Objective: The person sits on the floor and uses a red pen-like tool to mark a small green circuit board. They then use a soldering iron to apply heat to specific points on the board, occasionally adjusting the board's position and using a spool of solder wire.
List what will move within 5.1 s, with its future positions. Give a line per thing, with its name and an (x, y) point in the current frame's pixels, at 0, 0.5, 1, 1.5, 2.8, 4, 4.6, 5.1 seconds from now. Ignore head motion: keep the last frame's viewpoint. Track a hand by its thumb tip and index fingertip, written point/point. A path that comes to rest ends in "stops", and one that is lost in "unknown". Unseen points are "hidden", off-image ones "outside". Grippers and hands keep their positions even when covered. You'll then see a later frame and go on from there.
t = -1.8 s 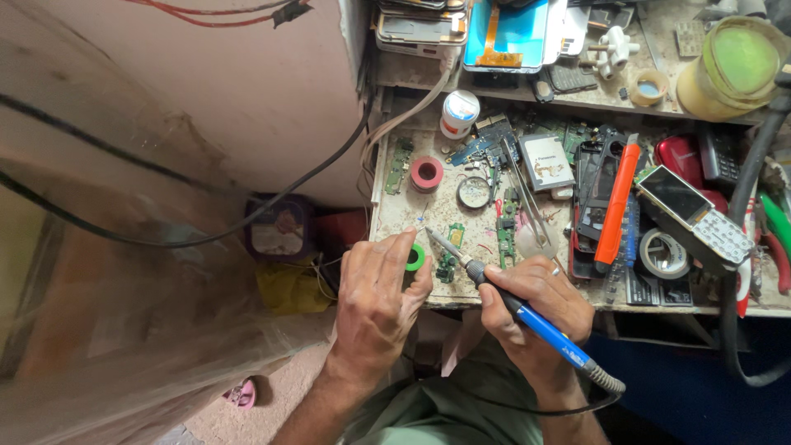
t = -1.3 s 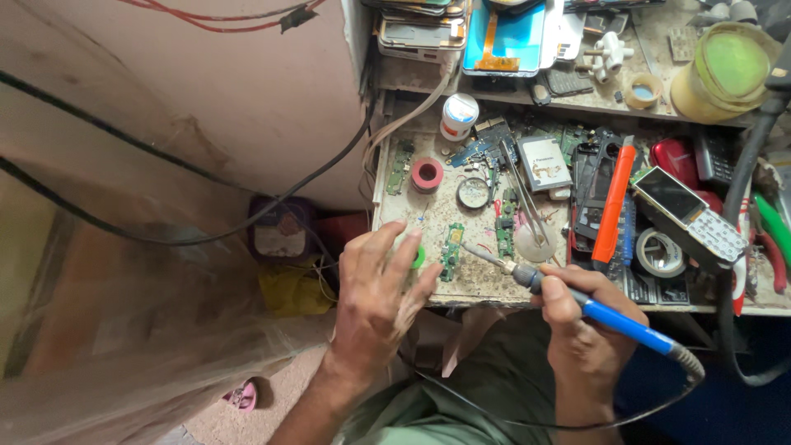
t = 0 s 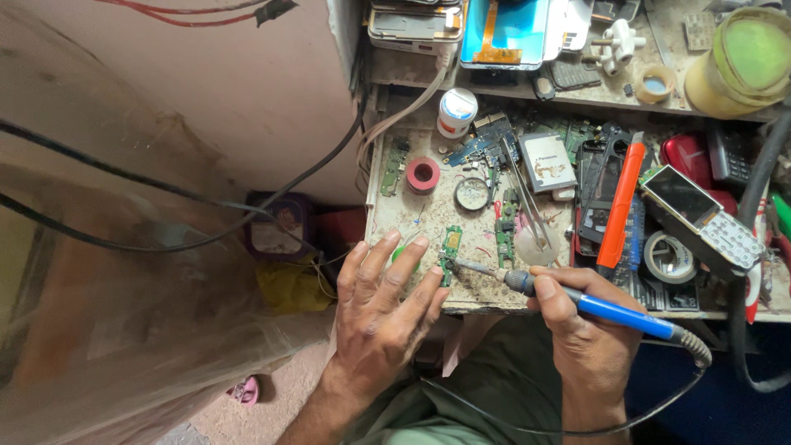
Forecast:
blue-handled soldering iron: (573, 300) (575, 300) (574, 300) (591, 304) (592, 378) (608, 338) stops
right hand: (543, 283)/(542, 269) (546, 281)/(545, 270) (546, 282)/(544, 269) (570, 289)/(566, 277) (579, 369)/(573, 339) (579, 311)/(573, 320) (585, 311)/(576, 318) (586, 309)/(578, 316)

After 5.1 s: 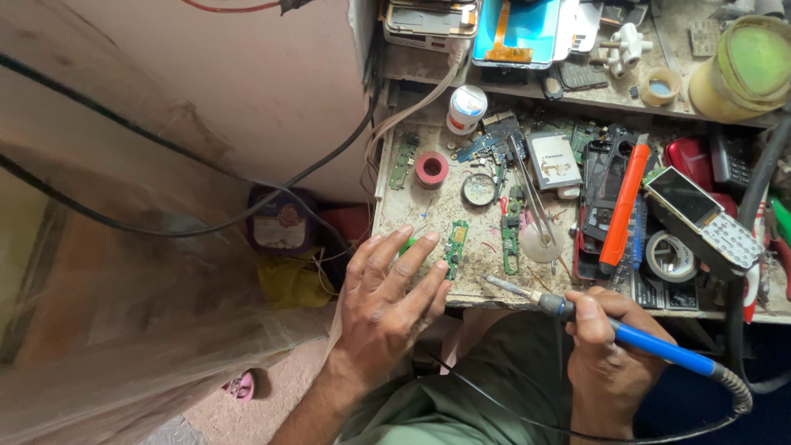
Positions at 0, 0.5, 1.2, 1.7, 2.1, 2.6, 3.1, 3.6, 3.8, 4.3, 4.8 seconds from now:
blue-handled soldering iron: (609, 329) (616, 323) (613, 307) (586, 288) (581, 285) (578, 293) (611, 311) (550, 371) (562, 378) (602, 343) (589, 329)
right hand: (586, 302)/(577, 309) (594, 294)/(585, 297) (592, 280)/(579, 283) (559, 265)/(557, 263) (553, 264)/(551, 261) (544, 272)/(544, 269) (586, 291)/(577, 286) (535, 357)/(539, 334) (547, 362)/(548, 334) (575, 317)/(567, 309) (562, 304)/(559, 298)

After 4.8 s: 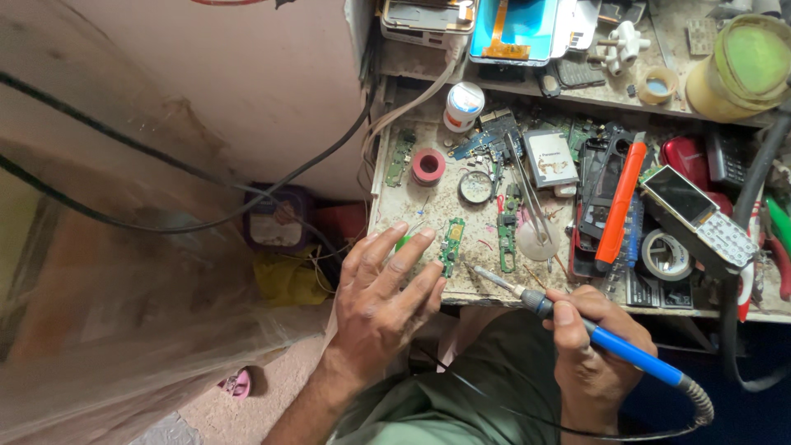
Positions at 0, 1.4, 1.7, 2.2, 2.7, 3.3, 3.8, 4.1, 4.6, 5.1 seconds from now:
blue-handled soldering iron: (586, 329) (468, 370) (450, 357) (425, 354) stops
orange-red utility knife: (620, 203) (620, 203) (620, 203) (642, 203) (547, 303) (550, 293) (537, 314) (543, 297) (545, 289) (531, 310)
left hand: (438, 280)/(435, 265) (477, 391)/(481, 358) (457, 379)/(459, 343) (427, 356)/(443, 350) (419, 352)/(443, 356) (426, 354)/(434, 342) (433, 361)/(434, 346) (421, 352)/(448, 350) (420, 350)/(445, 348) (435, 359)/(432, 335)
right hand: (560, 304)/(556, 298) (488, 367)/(511, 345) (626, 231)/(656, 210) (663, 227)/(655, 198) (537, 318)/(551, 300) (539, 317)/(550, 304) (541, 318)/(547, 302) (541, 309)/(547, 295) stops

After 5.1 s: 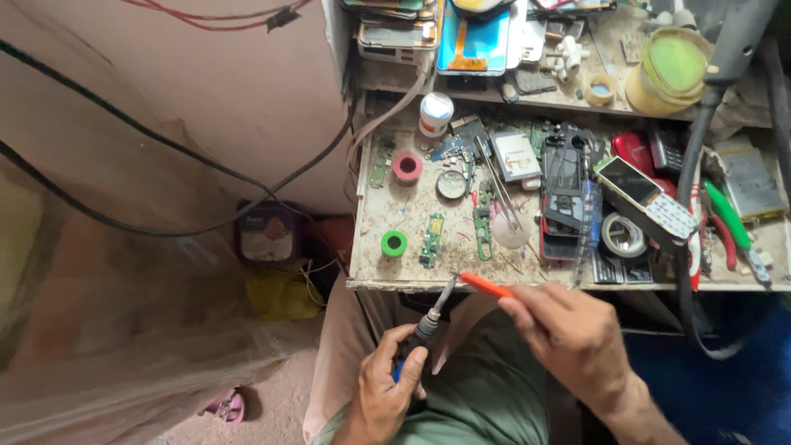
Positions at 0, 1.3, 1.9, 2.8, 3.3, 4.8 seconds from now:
blue-handled soldering iron: (414, 349) (463, 340) (594, 301) (609, 300) (591, 311) (611, 239)
orange-red utility knife: (507, 294) (576, 199) (576, 199) (576, 199) (576, 199) (578, 192)
left hand: (423, 351)/(420, 330) (468, 363)/(452, 321) (404, 309)/(394, 288) (429, 280)/(424, 255) (429, 281)/(424, 255) (448, 102)/(441, 80)
right hand: (514, 292)/(523, 277) (456, 346)/(458, 310) (561, 272)/(575, 264) (586, 294)/(611, 259) (568, 299)/(577, 272) (576, 233)/(606, 201)

